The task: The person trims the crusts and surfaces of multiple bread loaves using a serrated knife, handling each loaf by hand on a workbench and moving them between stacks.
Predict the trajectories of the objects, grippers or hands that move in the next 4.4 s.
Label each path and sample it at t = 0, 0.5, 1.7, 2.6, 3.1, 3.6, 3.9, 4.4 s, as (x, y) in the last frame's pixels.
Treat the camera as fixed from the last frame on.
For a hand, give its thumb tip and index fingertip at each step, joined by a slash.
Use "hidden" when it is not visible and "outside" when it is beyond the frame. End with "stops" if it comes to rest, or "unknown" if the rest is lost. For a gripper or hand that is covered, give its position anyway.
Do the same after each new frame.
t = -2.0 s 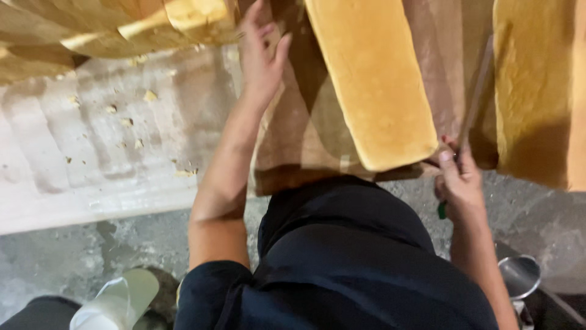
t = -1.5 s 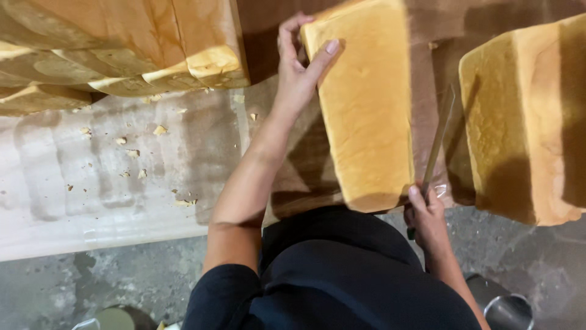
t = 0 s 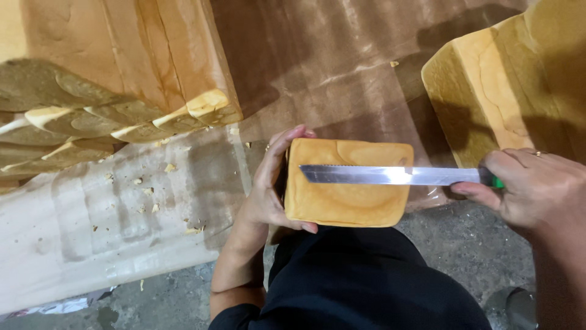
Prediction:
serrated knife with green handle: (417, 176) (450, 188) (467, 88) (445, 135) (430, 192) (436, 217) stops
long golden bread loaf: (348, 185) (347, 189) (347, 176) (336, 178) (328, 168) stops
left hand: (314, 233)/(297, 131) (312, 239)/(300, 135) (327, 216)/(307, 154) (287, 197)/(252, 149) (377, 244)/(383, 214) (365, 201)/(365, 172) stops
right hand: (467, 193)/(502, 185) (485, 204)/(514, 197) (439, 129)/(425, 132) (450, 174)/(445, 180) (460, 221)/(469, 227) (464, 239)/(492, 246) stops

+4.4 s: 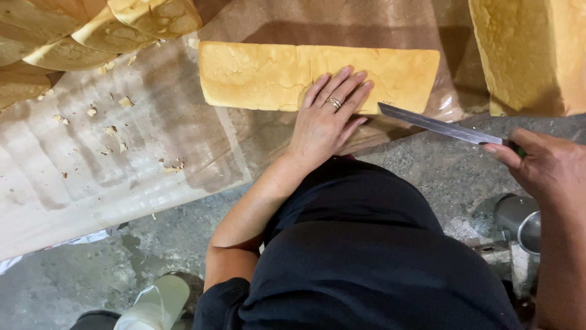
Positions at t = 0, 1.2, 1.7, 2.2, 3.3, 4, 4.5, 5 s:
serrated knife with green handle: (453, 131) (450, 133) (473, 131) (448, 143) (388, 140) (407, 146) (437, 128) (439, 124)
left hand: (365, 121)/(369, 83) (380, 131)/(388, 103) (385, 116)/(388, 104) (243, 92)/(248, 90) (323, 123)/(299, 65) (320, 119)/(297, 63) (371, 125)/(391, 112) (179, 102)/(184, 104)
right hand: (485, 154)/(519, 157) (481, 158)/(512, 160) (502, 156)/(520, 161) (477, 167)/(508, 171) (402, 161)/(422, 168) (417, 162)/(432, 171) (442, 160)/(438, 169) (443, 142)/(442, 149)

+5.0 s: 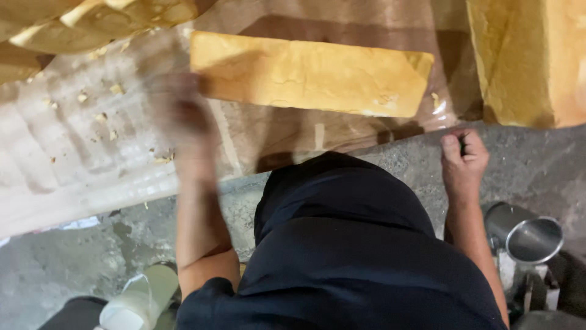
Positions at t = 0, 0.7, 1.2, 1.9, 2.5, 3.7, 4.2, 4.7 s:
serrated knife with green handle: (445, 116) (449, 110) (447, 120) (451, 127) (442, 138) (501, 54) (463, 27) outside
long golden bread loaf: (309, 75) (291, 76) (294, 77) (294, 77) (294, 77) (294, 77) (289, 60) (341, 13)
left hand: (176, 78)/(182, 81) (346, 78)/(356, 55) (359, 85)/(367, 69) (371, 91)/(370, 76) (78, 84)/(99, 92) (63, 80)/(64, 85) (195, 82)/(198, 59) (341, 99)/(282, 32)
right hand: (449, 135)/(447, 142) (476, 139)/(512, 141) (477, 146)/(511, 152) (489, 152)/(503, 155) (482, 156)/(510, 158) (464, 110)/(465, 106) (415, 75)/(410, 88) (455, 32)/(405, 31)

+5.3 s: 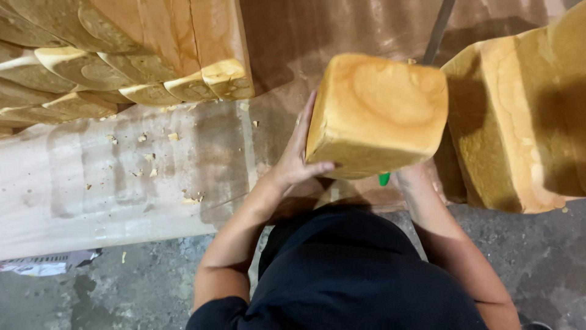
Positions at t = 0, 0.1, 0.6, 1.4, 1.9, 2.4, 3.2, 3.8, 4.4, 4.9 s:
serrated knife with green handle: (435, 41) (389, 169) (423, 118) (439, 129) (447, 135) (420, 145) (383, 158) (444, 162) (405, 166) (397, 170)
long golden bread loaf: (377, 119) (380, 102) (376, 118) (553, 148) (531, 140) stops
long golden bread loaf: (218, 41) (218, 41) (218, 41) (218, 41) (218, 41) (218, 41) (274, 61) (338, 129) (346, 129) (437, 78)
left hand: (333, 166)/(311, 96) (337, 147)/(318, 81) (343, 67)/(376, 71) (440, 217)/(439, 189) (307, 164)/(297, 141) (208, 149)/(161, 143) (277, 94)/(279, 71) (369, 188)/(376, 156) (304, 85)/(285, 79) (350, 148)/(315, 66)
right hand: (392, 128)/(397, 108) (399, 116)/(397, 103) (432, 105)/(401, 95) (552, 131)/(557, 136) (455, 167)/(464, 159) (316, 185)/(313, 174) (388, 194)/(392, 188) (440, 198)/(440, 198) (397, 200)/(396, 197) (401, 203)/(405, 206)

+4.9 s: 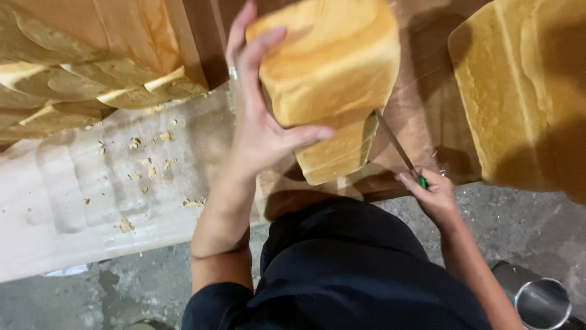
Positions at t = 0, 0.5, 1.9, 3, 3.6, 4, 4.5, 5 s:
serrated knife with green handle: (396, 142) (500, 125) (388, 104) (447, 97) (447, 109) (453, 111) (477, 125) (470, 158)
long golden bread loaf: (330, 82) (370, 87) (334, 110) (393, 121) (373, 124) (389, 125) (391, 131) (374, 136)
left hand: (330, 132)/(275, 42) (345, 155)/(293, 80) (309, 127)/(308, 100) (364, 157)/(360, 130) (378, 194)/(377, 154) (362, 169)/(342, 139) (422, 191)/(435, 155) (335, 52)/(335, 52)
right hand: (402, 177)/(406, 180) (460, 161)/(455, 168) (366, 141)/(362, 128) (434, 127)/(404, 122) (417, 138)/(410, 128) (428, 140)/(415, 135) (474, 169)/(455, 174) (441, 201)/(433, 193)

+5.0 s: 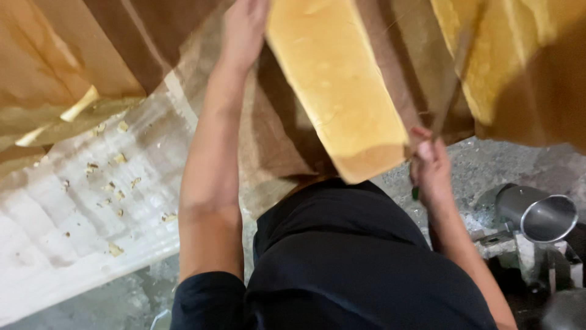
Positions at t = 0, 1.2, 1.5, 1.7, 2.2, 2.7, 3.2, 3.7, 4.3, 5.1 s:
serrated knife with green handle: (451, 87) (361, 128) (340, 124) (337, 125) (336, 124) (333, 129) (335, 128) (345, 143) (369, 137) (367, 141)
long golden bread loaf: (337, 82) (309, 130) (295, 128) stops
left hand: outside (220, 114)/(200, 96) (227, 134)/(226, 117) (232, 133)/(228, 115) (234, 133)/(240, 117) (200, 137)/(188, 138) (236, 137)/(229, 119) (249, 149)/(238, 137) (143, 156)/(150, 157) (267, 148)/(264, 135)
right hand: (420, 145)/(412, 135) (389, 142)/(416, 131) (364, 138)/(395, 128) (362, 137)/(389, 128) (364, 137)/(388, 128) (357, 144)/(383, 131) (357, 142)/(383, 131) (370, 151)/(394, 149) (393, 148)/(426, 139) (398, 152)/(424, 149)

